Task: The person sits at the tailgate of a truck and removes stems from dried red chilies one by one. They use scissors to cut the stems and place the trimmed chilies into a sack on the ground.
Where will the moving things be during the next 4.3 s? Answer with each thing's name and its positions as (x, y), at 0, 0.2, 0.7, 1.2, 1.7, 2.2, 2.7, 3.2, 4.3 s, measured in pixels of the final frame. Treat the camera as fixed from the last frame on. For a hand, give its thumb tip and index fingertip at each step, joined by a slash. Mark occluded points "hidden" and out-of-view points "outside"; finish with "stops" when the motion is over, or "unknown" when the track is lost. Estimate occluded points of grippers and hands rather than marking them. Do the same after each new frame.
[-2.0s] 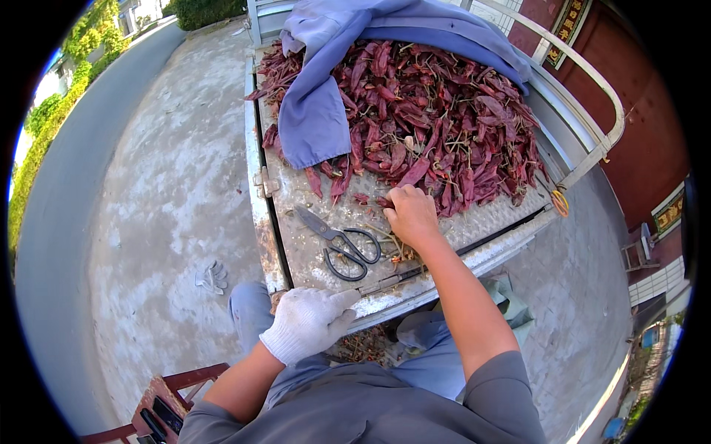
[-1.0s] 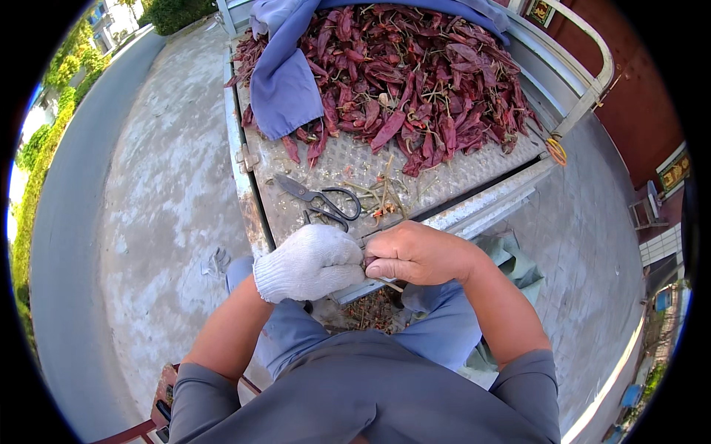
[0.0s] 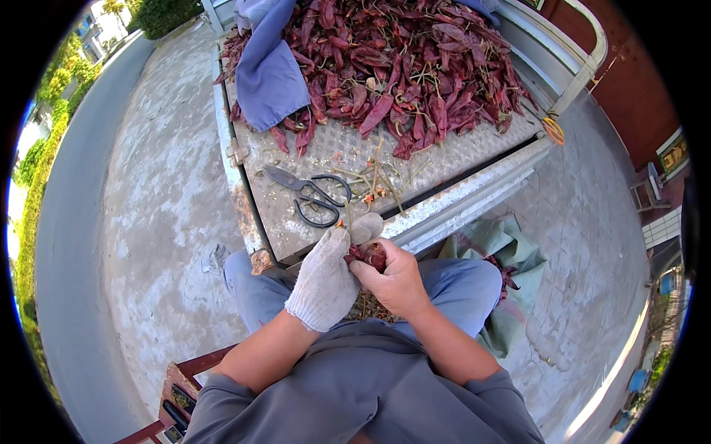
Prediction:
small bunch of dried red chilies: (370, 255) (378, 259) (402, 254) (400, 260) (394, 264) (400, 272) (526, 268) hidden hidden
left hand: (332, 229)/(359, 228) (326, 227)/(352, 224) (364, 253)/(371, 256) (372, 271)/(368, 263) (374, 276)/(364, 268) (366, 284)/(360, 278) (337, 240)/(350, 234) (353, 239)/(376, 235) (360, 229)/(355, 180)
right hand: (350, 268)/(356, 260) (360, 271)/(362, 266) (385, 261)/(385, 253) (383, 264)/(381, 259) (377, 269)/(376, 267) (384, 275)/(385, 280) (521, 266)/(524, 265) (393, 268)/(395, 260) (400, 215)/(396, 213)

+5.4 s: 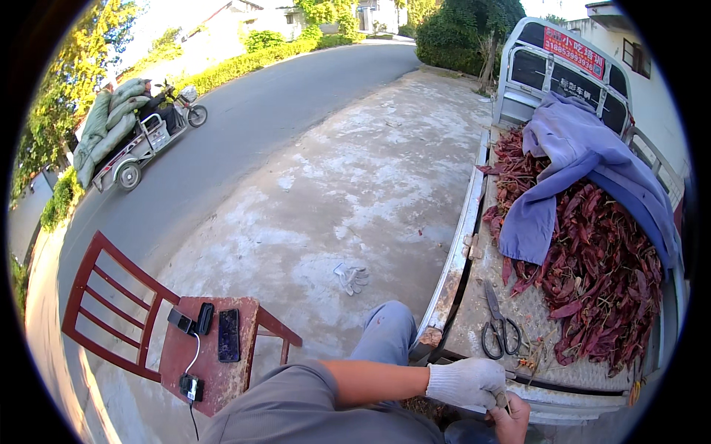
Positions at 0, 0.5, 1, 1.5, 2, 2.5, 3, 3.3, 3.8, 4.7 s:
small dark red chili: hidden hidden (488, 390) outside hidden hidden hidden hidden hidden hidden
curved dried red chili: (562, 353) (562, 353) (562, 353) (562, 353) (561, 354) (571, 362) (505, 395) (501, 392) hidden hidden
left hand: (490, 408)/(494, 405) (493, 400)/(496, 394) (494, 363)/(500, 358) (465, 394)/(466, 390) (462, 402)/(474, 393) (487, 385)/(496, 373) (483, 392)/(499, 387) (488, 374)/(492, 377) (481, 386)/(485, 384) (483, 379)/(491, 375)
right hand: (496, 395)/(495, 389) (495, 386)/(491, 383) (493, 392)/(483, 387) outside (565, 359)/(571, 362) (574, 356)/(576, 356) (482, 401)/(480, 394) (481, 391)/(481, 396) (482, 396)/(479, 406) (478, 393)/(482, 400)

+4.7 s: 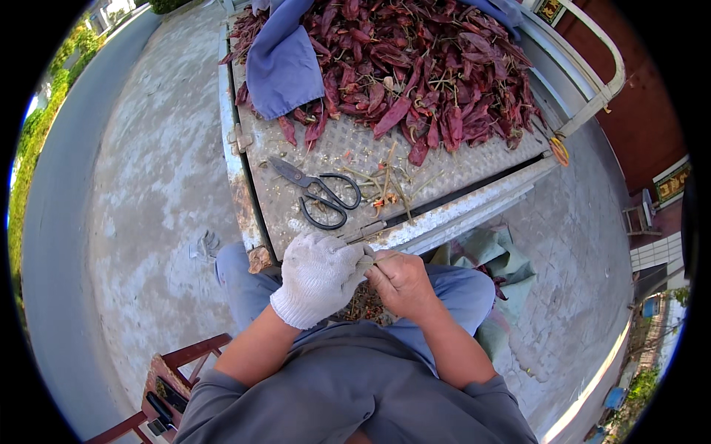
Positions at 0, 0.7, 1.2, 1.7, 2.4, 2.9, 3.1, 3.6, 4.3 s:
short dried red chili: (418, 152) (418, 152) (407, 162) (394, 222) (383, 223) (378, 235) (380, 242) (383, 246) (387, 252)
left hand: (347, 258)/(353, 247) (341, 279)/(350, 255) (345, 272)/(348, 258) (380, 237)/(378, 220) (379, 257)/(368, 241) (363, 249)/(352, 240) (363, 259)/(352, 236) (368, 264)/(369, 251) (379, 262)/(370, 253)
right hand: (358, 274)/(371, 275) (425, 174)/(429, 162) (413, 171)/(410, 156) (393, 223)/(395, 216) (388, 232)/(393, 224) (382, 243)/(386, 233) (385, 246)/(385, 235) (381, 258)/(384, 250) (385, 260)/(384, 245)

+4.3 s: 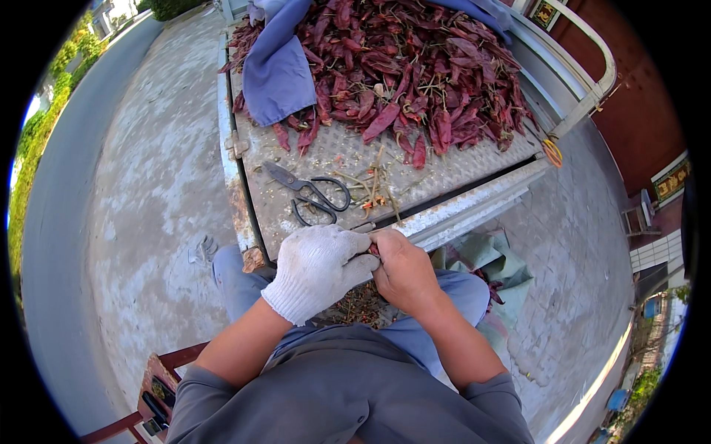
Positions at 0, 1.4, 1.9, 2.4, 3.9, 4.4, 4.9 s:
short dried red chili: (374, 251) (513, 278) hidden hidden hidden hidden hidden
large flat dried red chili: (381, 121) (381, 121) (362, 133) (358, 153) (368, 161) (370, 171) (369, 273)
left hand: (368, 261)/(360, 252) (346, 184)/(344, 173) (343, 158)/(327, 154) (359, 238)/(344, 226) (335, 288)/(336, 276) (319, 230)/(329, 194) (347, 283)/(337, 275)
right hand: (375, 261)/(373, 246) (508, 280)/(517, 271) (459, 263)/(455, 255) (375, 190)/(367, 189) (365, 150)/(384, 146) (357, 193)/(359, 177) (363, 293)/(372, 278)

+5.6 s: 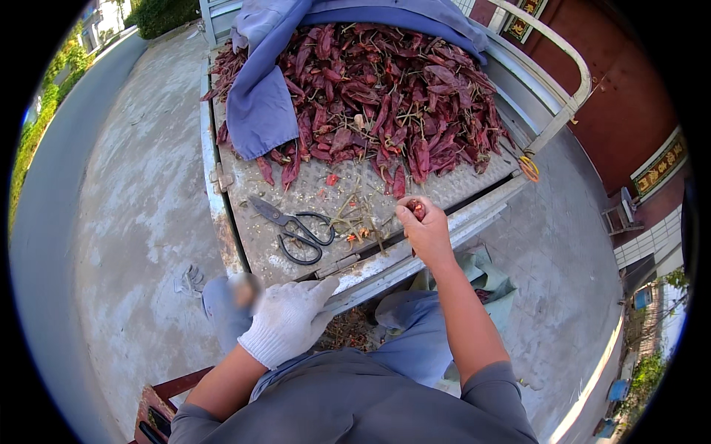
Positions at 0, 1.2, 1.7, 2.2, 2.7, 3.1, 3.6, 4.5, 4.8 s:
glossy red chili: hidden hidden hidden (387, 164) (358, 235) (355, 293) (355, 302) (449, 218) (508, 283)
long pointed dried chili: hidden hidden hidden hidden (384, 208) (384, 208) (384, 208) (436, 196) (497, 268)
left hand: (328, 314)/(329, 290) (314, 260)/(318, 254) (311, 261)/(313, 254) (311, 260)/(313, 254) (338, 249)/(333, 232) (334, 304)/(323, 293) (340, 314)/(326, 311) (336, 268)/(346, 249) (360, 199)/(390, 183)
right hand: (395, 209)/(400, 210) (490, 272)/(503, 266) (409, 161)/(435, 152) (379, 187)/(384, 176) (368, 238)/(367, 228) (355, 306)/(367, 295) (357, 296)/(356, 316) (439, 213)/(436, 212) (496, 282)/(495, 275)

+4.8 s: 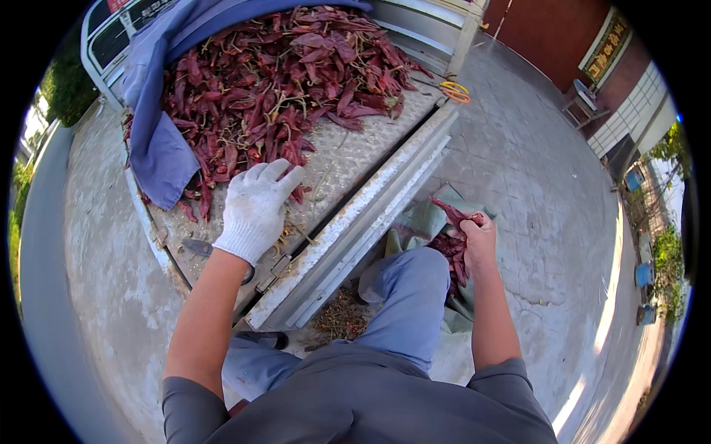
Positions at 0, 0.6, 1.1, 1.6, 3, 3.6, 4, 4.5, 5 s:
wide dried red chili: hidden (272, 165) (309, 252) (309, 290) hidden hidden hidden hidden hidden
long dried red chili: hidden hidden hidden hidden (342, 123) (344, 162) (335, 188) (314, 278) (313, 317)
bent dried red chili: hidden hidden hidden hidden hidden hidden (318, 140) (310, 210) (312, 270)
left hand: (274, 200)/(296, 172) (273, 208)/(283, 192) (281, 270)/(289, 246) (289, 309)/(271, 306) (275, 299)/(278, 288) (288, 309)/(286, 294) (287, 307)/(287, 294) (291, 274)/(287, 258) (300, 292)/(299, 288)
right hand: (461, 223)/(457, 216) (426, 221)/(419, 216) (302, 254)/(298, 242) (310, 308)/(316, 285) (345, 185)/(350, 170) (332, 141)/(329, 140) (319, 156)/(317, 146) (310, 214)/(307, 220) (297, 285)/(297, 279)

